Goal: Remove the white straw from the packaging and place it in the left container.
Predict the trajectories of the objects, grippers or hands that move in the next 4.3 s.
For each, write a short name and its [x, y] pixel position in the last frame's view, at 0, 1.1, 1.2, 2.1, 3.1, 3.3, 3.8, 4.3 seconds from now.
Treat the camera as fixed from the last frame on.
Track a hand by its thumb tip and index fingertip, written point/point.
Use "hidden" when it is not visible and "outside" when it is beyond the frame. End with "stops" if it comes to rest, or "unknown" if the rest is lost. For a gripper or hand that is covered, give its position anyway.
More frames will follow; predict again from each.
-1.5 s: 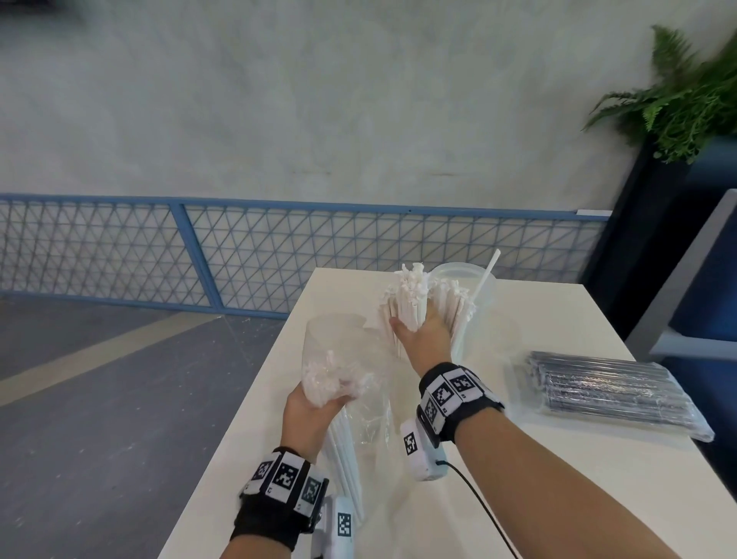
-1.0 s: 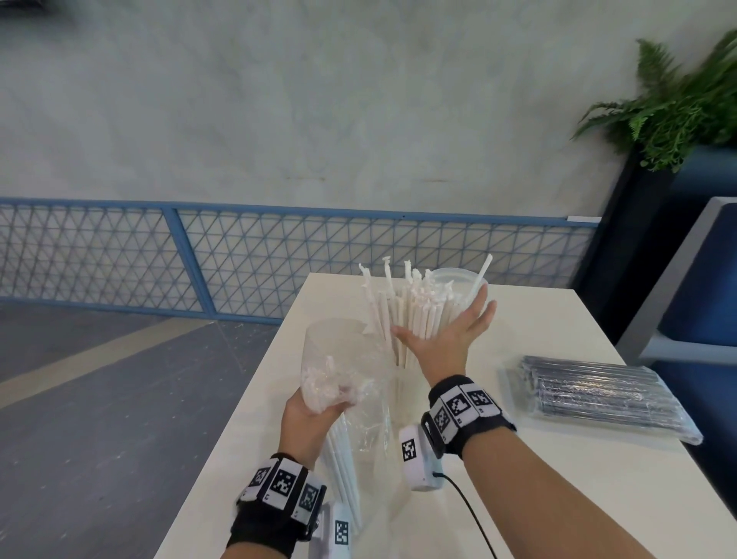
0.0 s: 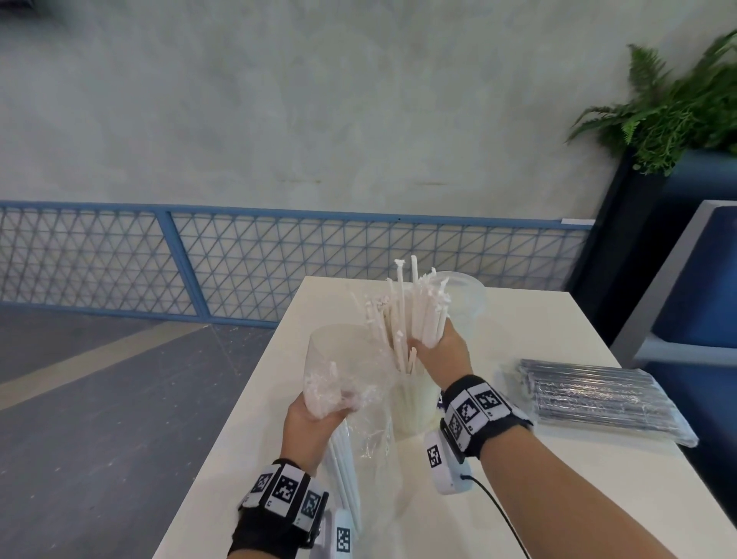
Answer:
bunch of white wrapped straws: [341, 440] [350, 427] [353, 427] [379, 376] [451, 276] [441, 289] [407, 317] hidden
clear plastic bag: [351, 409] [349, 439] [351, 439] [366, 427] [357, 418] [356, 419] [357, 401] [361, 406]
left hand: [357, 408]/[349, 391] [385, 462]/[351, 371] [379, 452]/[352, 374] [388, 447]/[376, 421] [356, 434]/[352, 413] [353, 421]/[348, 406] [359, 409]/[355, 397] [367, 405]/[359, 389]
right hand: [409, 336]/[425, 316] [327, 426]/[337, 391] [325, 427]/[342, 399] [376, 340]/[369, 357] [442, 234]/[444, 239] [430, 254]/[432, 252] [394, 327]/[404, 312] [359, 364]/[366, 347]

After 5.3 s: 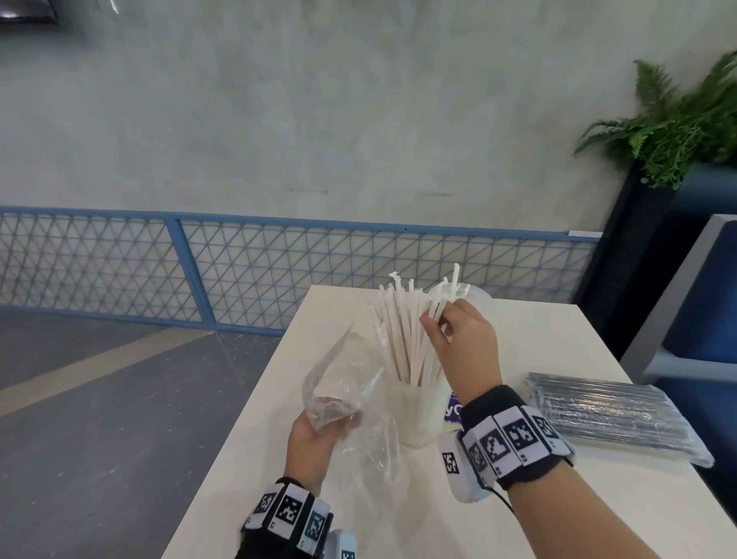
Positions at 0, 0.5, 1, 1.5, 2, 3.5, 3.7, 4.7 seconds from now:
clear plastic bag: [359, 426] [351, 426] [358, 443] [372, 481] [357, 503] [404, 464] stops
left hand: [363, 418]/[353, 413] [315, 393]/[336, 407] [329, 424]/[272, 412] [292, 425]/[293, 453] [290, 439]/[297, 449] [392, 414]/[357, 335] [412, 396]/[380, 331] [442, 334]/[430, 297]
right hand: [425, 313]/[435, 328] [435, 357]/[445, 349] [433, 440]/[428, 444] [444, 451]/[438, 459] outside/[408, 461] [441, 405]/[470, 361] [428, 370]/[469, 311] [433, 323]/[425, 306]

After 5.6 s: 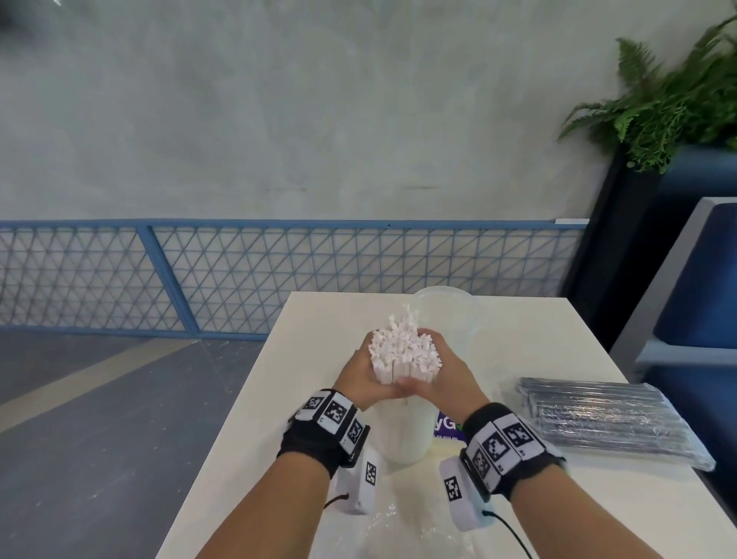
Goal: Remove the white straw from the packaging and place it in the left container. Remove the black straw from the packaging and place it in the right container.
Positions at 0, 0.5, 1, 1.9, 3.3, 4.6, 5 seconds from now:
translucent plastic container: [446, 317] [446, 317] [446, 317] hidden [515, 407] stops
plastic pack of black straws: [608, 418] [608, 418] [608, 418] [608, 418] [608, 418] [710, 464] outside
right hand: [395, 382]/[412, 329] [391, 377]/[426, 314] unknown

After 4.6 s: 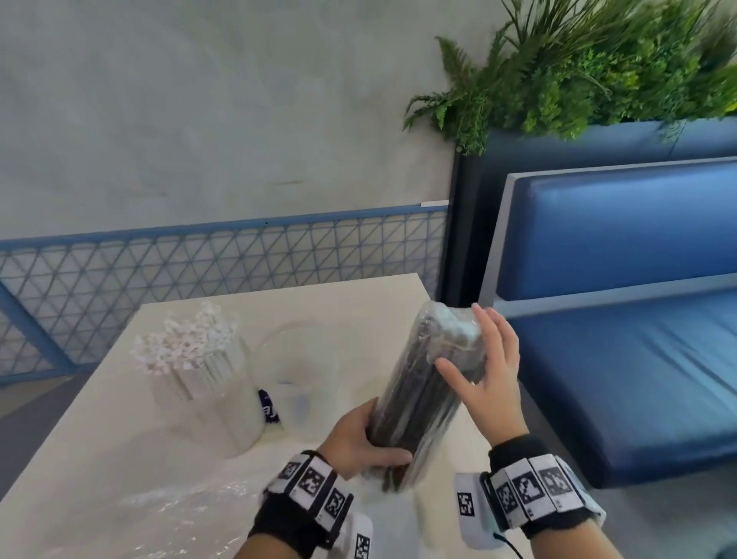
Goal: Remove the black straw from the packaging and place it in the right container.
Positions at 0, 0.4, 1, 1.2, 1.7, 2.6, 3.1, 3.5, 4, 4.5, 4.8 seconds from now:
plastic pack of black straws: [424, 394] [364, 486] [355, 503] [358, 505] [363, 501] [365, 513] [368, 516] [367, 522] [337, 444] [303, 464] [333, 445]
left hand: [412, 457]/[402, 411] [369, 465]/[349, 420] [363, 481]/[341, 429] [366, 483]/[343, 429] [365, 481]/[347, 427] [370, 499]/[354, 446] [369, 508]/[354, 456] [370, 517]/[356, 463] [326, 468]/[323, 394] [286, 486]/[295, 426] [320, 472]/[327, 407]
right hand: [440, 363]/[466, 311] [365, 418]/[388, 380] [397, 427]/[402, 446] [407, 425]/[406, 445] [377, 471]/[383, 406] [399, 410]/[394, 418] [375, 454]/[367, 391] [371, 421]/[359, 402] [436, 326]/[424, 326] [356, 407]/[329, 404] [338, 429]/[330, 401]

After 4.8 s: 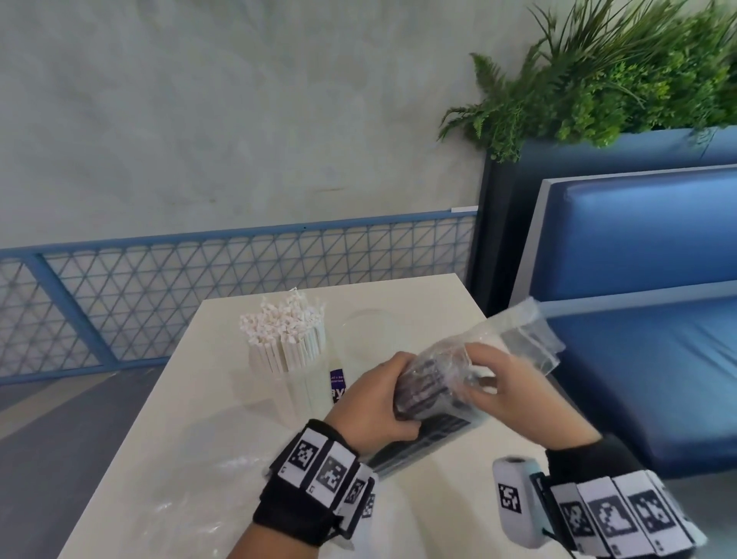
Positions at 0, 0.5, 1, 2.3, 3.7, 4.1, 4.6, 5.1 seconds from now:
plastic pack of black straws: [435, 401] [476, 419] [436, 419] [307, 389] [307, 397] stops
bunch of black wrapped straws: hidden hidden hidden [313, 321] [308, 323] [302, 332] [305, 333] [314, 309]
left hand: [426, 423]/[427, 370] [478, 445]/[465, 385] [447, 434]/[426, 390] [328, 403]/[299, 369] [330, 412]/[298, 384] [332, 391]/[287, 347] [330, 393]/[292, 358] [329, 389]/[296, 360]
right hand: [449, 382]/[437, 361] [468, 385]/[451, 363] [431, 356]/[426, 358] [298, 312]/[301, 294] [283, 299]/[296, 287] [281, 340]/[303, 290] [278, 348]/[299, 321] [290, 305]/[305, 293]

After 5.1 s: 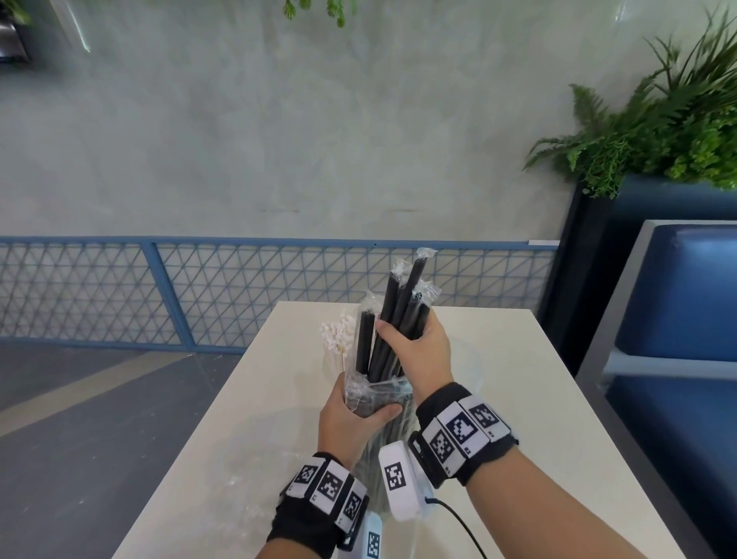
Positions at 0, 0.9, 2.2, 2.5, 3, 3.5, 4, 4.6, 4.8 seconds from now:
plastic pack of black straws: [375, 413] [378, 411] [378, 413] [380, 414] [380, 411] [380, 409] [382, 411] [384, 407] [388, 405]
bunch of black wrapped straws: [398, 328] [416, 305] [495, 283] [541, 270] [465, 323] [453, 357] [463, 369] stops
left hand: [399, 409]/[370, 374] [402, 404]/[370, 374] [390, 398]/[367, 371] [388, 395]/[366, 370] [386, 396]/[365, 371] [387, 397]/[369, 371] [390, 401]/[369, 373] [400, 405]/[371, 365] [412, 412]/[374, 362]
right hand: [376, 321]/[392, 312] [389, 310]/[400, 305] [451, 281]/[457, 282] [494, 269]/[503, 273] [438, 333]/[451, 331] [447, 371]/[479, 351] [485, 370]/[506, 342] [388, 361]/[415, 349] [407, 371]/[418, 349]

